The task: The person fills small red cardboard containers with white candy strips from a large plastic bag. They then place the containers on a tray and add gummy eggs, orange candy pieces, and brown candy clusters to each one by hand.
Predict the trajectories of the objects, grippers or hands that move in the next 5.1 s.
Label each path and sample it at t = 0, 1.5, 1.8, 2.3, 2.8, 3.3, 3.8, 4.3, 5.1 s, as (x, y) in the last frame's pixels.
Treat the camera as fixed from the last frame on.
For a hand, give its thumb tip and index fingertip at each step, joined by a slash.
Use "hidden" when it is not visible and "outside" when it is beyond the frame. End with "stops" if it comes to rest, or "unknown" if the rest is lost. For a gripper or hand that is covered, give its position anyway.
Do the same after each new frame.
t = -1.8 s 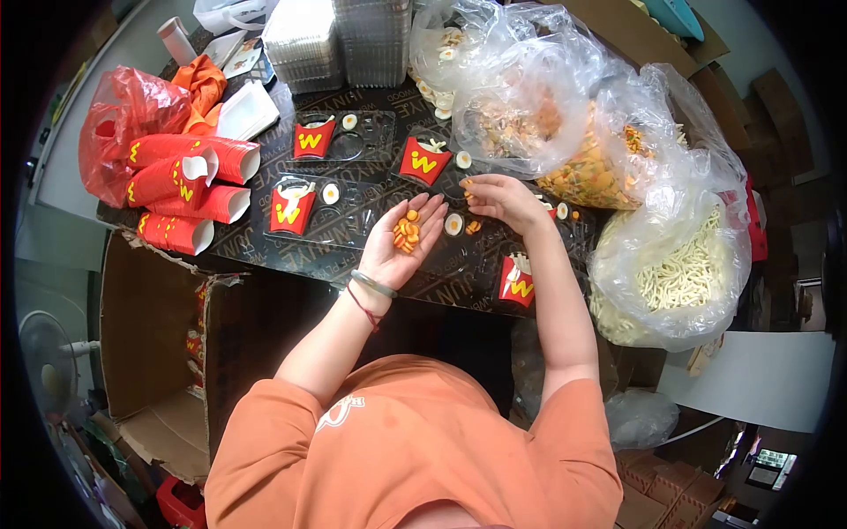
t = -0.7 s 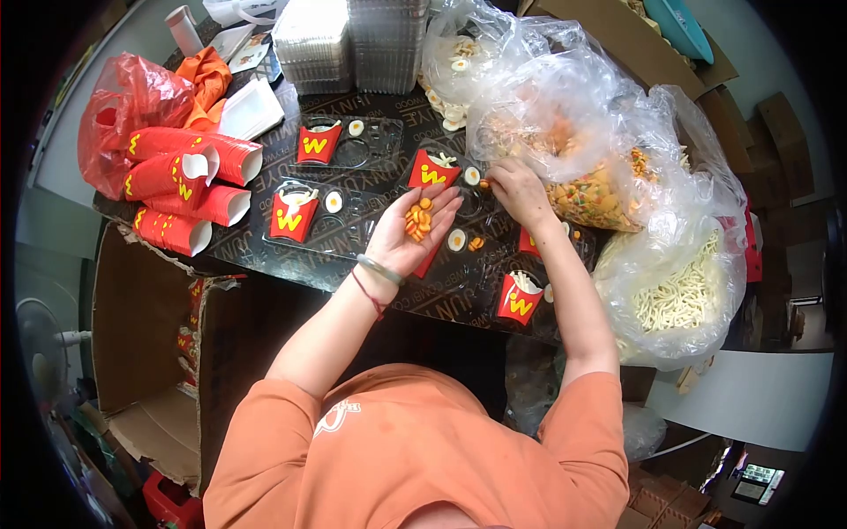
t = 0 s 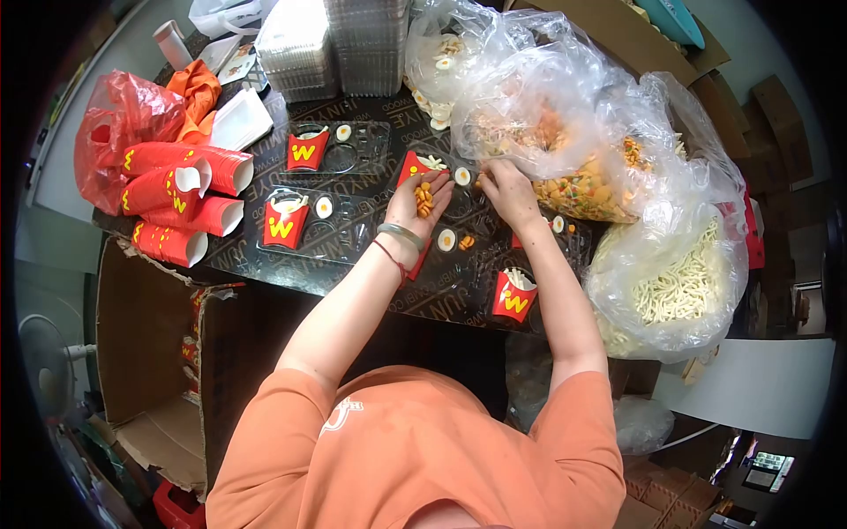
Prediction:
handful of orange burger candies: (423, 200) (296, 244) (282, 244) (301, 236) (301, 215) (289, 213) (377, 151) (545, 49) hidden
orange burger candy: hidden (363, 209) (339, 207) (341, 205) stops
left hand: (419, 175)/(436, 171) (282, 224)/(301, 210) (268, 227)/(283, 212) (286, 214)/(309, 198) (291, 197)/(307, 184) (279, 192)/(298, 179) (383, 119)/(394, 125) (545, 8)/(555, 25) (520, 91)/(518, 87)
right hand: (481, 178)/(484, 171) (350, 221)/(357, 207) (335, 210)/(336, 204) (313, 238)/(299, 220) (362, 128)/(361, 115) (359, 129)/(363, 127) (459, 92)/(463, 87) (565, 123)/(564, 110) (518, 74)/(514, 71)

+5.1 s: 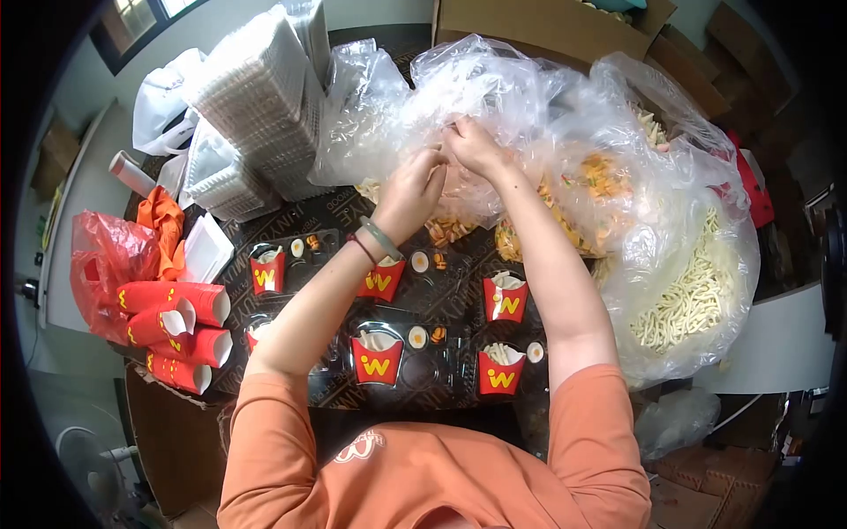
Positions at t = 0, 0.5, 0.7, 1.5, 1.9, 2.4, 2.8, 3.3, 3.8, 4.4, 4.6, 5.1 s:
handful of yellow hot dog candies: hidden hidden hidden (460, 158) (456, 168) (493, 330) (496, 385) (496, 385) (503, 374) (479, 347) (471, 348) (426, 345)
hot dog candy: hidden hidden hidden hidden hidden hidden (571, 376) (555, 368) hidden hidden hidden hidden
hot dog candy: hidden hidden hidden hidden hidden hidden hidden hidden (521, 368) (556, 296) (555, 299) (550, 301)
left hand: (440, 163)/(440, 157) (428, 174)/(430, 153) (435, 171)/(433, 154) (436, 139)/(454, 132) (434, 152)/(451, 143) (476, 302)/(505, 305) (488, 362)/(510, 368) (486, 362)/(512, 368) (496, 347)/(518, 351) (468, 324)/(491, 323) (455, 323)/(483, 323) (414, 318)/(435, 316)
right hand: (444, 131)/(443, 126) (451, 183)/(440, 183) (446, 188)/(437, 174) (445, 161)/(454, 162) (478, 155)/(474, 147) (523, 362)/(522, 350) (571, 380)/(575, 375) (556, 370)/(560, 370) (524, 369)/(532, 366) (559, 296)/(564, 299) (552, 300)/(557, 298) (460, 311)/(457, 306)

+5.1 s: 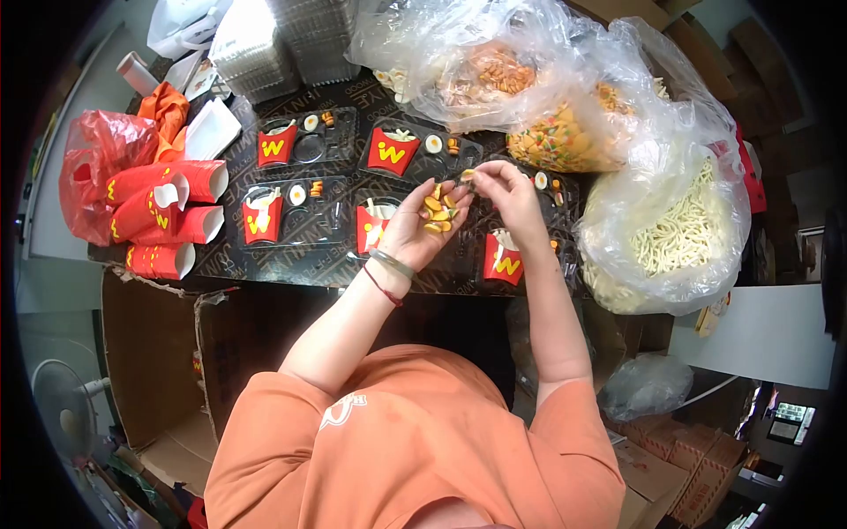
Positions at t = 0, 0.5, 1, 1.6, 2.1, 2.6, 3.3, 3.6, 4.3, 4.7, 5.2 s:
handful of yellow hot dog candies: (438, 212) (400, 198) (405, 201) (383, 228) (347, 236) (272, 241) (277, 234) (275, 218) (269, 216) (266, 216) (292, 196)
hot dog candy: (467, 175) (455, 161) stops
hot dog candy: hidden hidden (422, 200) (445, 232) stops
hot dog candy: hidden hidden hidden hidden (368, 243) (316, 200) hidden hidden (319, 201) stops
hot dog candy: hidden hidden hidden hidden hidden hidden (305, 232) (321, 181) (331, 129) (333, 131) (324, 134)
left hand: (430, 180)/(450, 182) (388, 170)/(409, 168) (385, 175)/(410, 169) (365, 201)/(390, 195) (324, 216)/(346, 204) (252, 229)/(269, 214) (259, 222)/(274, 205) (256, 207)/(274, 192) unknown
right hand: (477, 177)/(473, 174) (460, 155)/(467, 154) (429, 203)/(432, 197) (448, 238)/(453, 237) (365, 250)/(370, 243) (311, 207)/(311, 203) (290, 242)/(290, 229) (301, 192)/(307, 181) (325, 132)/(320, 126) (326, 127)/(327, 122) (329, 123)/(334, 114)

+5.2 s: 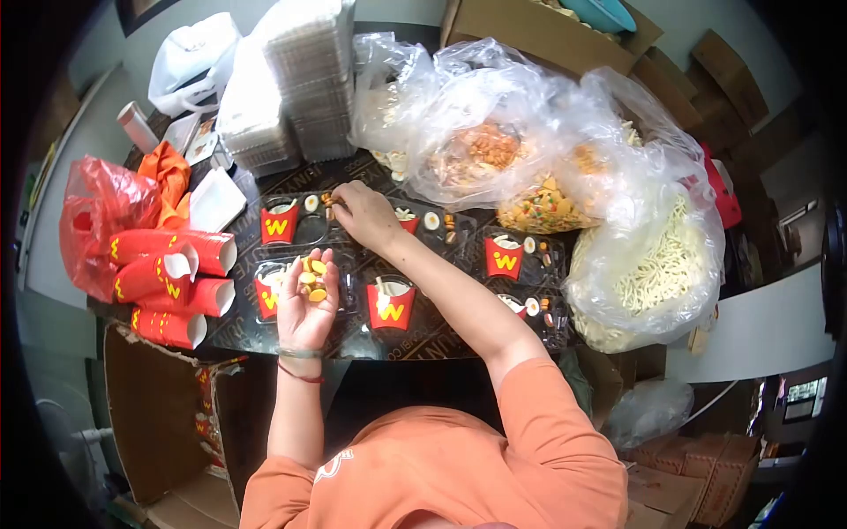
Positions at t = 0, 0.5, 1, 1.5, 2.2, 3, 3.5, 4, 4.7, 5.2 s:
handful of yellow hot dog candies: (312, 279) (478, 175) (496, 143) (500, 152) (500, 152) hidden hidden hidden hidden hidden
handful of brown gummies: hidden hidden hidden hidden (574, 98) (472, 340) (481, 329) (489, 330) (503, 338) (489, 331)
brown gummy: hidden hidden hidden hidden hidden hidden hidden (526, 318) (569, 321) (552, 338)
left hand: (297, 261)/(315, 249) (480, 154)/(484, 150) (490, 121)/(496, 127) (486, 130)/(488, 133) (476, 136)/(489, 136) (462, 300)/(485, 293) (466, 307)/(490, 300) (480, 307)/(506, 303) (502, 313)/(527, 313) (486, 305)/(510, 303)
right hand: (338, 206)/(342, 197) (612, 117)/(608, 111) (552, 95)/(546, 94) (529, 129)/(531, 125) (565, 82)/(567, 83) (479, 333)/(466, 324) (529, 316)/(514, 303) (530, 326)/(530, 321) (569, 331)/(574, 322) (553, 345)/(559, 342)

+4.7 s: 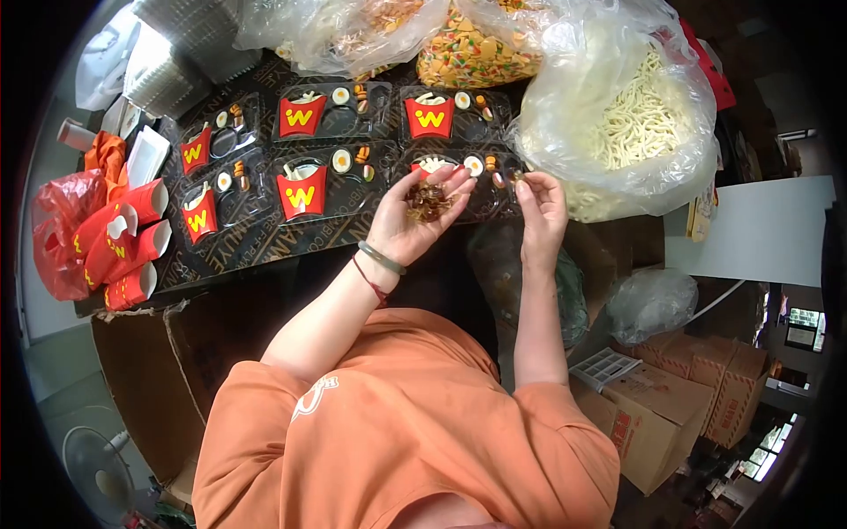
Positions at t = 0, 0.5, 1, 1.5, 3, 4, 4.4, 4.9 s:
handful of brown gummies: (427, 201) (409, 195) (408, 197) (399, 199) (379, 184) (373, 186) (366, 188) (358, 198)
brown gummy: (517, 176) (506, 204) (502, 200) hidden (501, 201) (501, 201) (501, 201) hidden
brown gummy: hidden hidden hidden (422, 193) (498, 122) (498, 130) (491, 132) (476, 128)
left hand: (419, 170)/(452, 166) (398, 165)/(429, 158) (396, 167)/(427, 161) (384, 169)/(418, 159) (367, 157)/(395, 146) (362, 159)/(388, 148) (354, 161)/(381, 149) (343, 167)/(375, 155)
right hand: (516, 186)/(522, 175) (507, 210)/(514, 205) (501, 212)/(507, 198) (435, 200)/(433, 185) (500, 124)/(499, 117) (501, 129)/(501, 122) (504, 139)/(496, 129) (481, 137)/(476, 128)

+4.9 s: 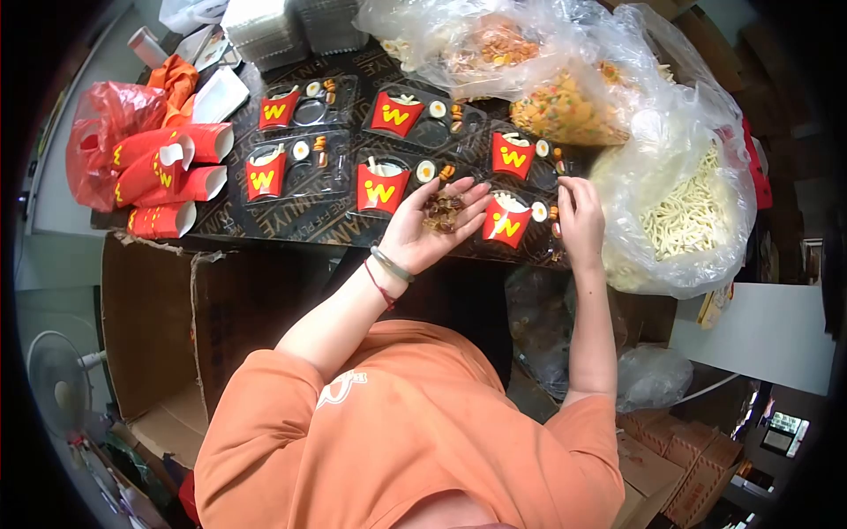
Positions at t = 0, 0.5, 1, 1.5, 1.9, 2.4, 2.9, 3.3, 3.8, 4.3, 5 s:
handful of brown gummies: (442, 213) (396, 213) (386, 218) (371, 215) (426, 238) (417, 242) (377, 217) (380, 212) (394, 221) (408, 218) (388, 208)
brown gummy: hidden hidden (410, 198) (488, 220) (570, 326) hidden hidden hidden hidden hidden hidden
brown gummy: hidden hidden hidden hidden hidden (443, 235) (451, 216) (446, 216) hidden hidden (443, 216)
brown gummy: hidden hidden hidden hidden hidden hidden hidden hidden hidden (418, 205) (464, 151)
left hand: (437, 180)/(469, 179) (387, 183)/(415, 173) (379, 185)/(413, 178) (366, 185)/(402, 173) (427, 207)/(460, 206) (415, 209)/(450, 213) (369, 184)/(397, 175) (370, 182)/(397, 174) (386, 188)/(420, 182) (399, 186)/(427, 182) (387, 174)/(419, 167)
right hand: (561, 192)/(558, 183) (430, 199)/(432, 190) (425, 199)/(423, 188) (500, 228)/(497, 217) (573, 328)/(574, 325) (454, 237)/(445, 220) (460, 207)/(460, 205) (447, 213)/(457, 207) (436, 204)/(435, 193) (427, 207)/(428, 198) (468, 147)/(466, 142)

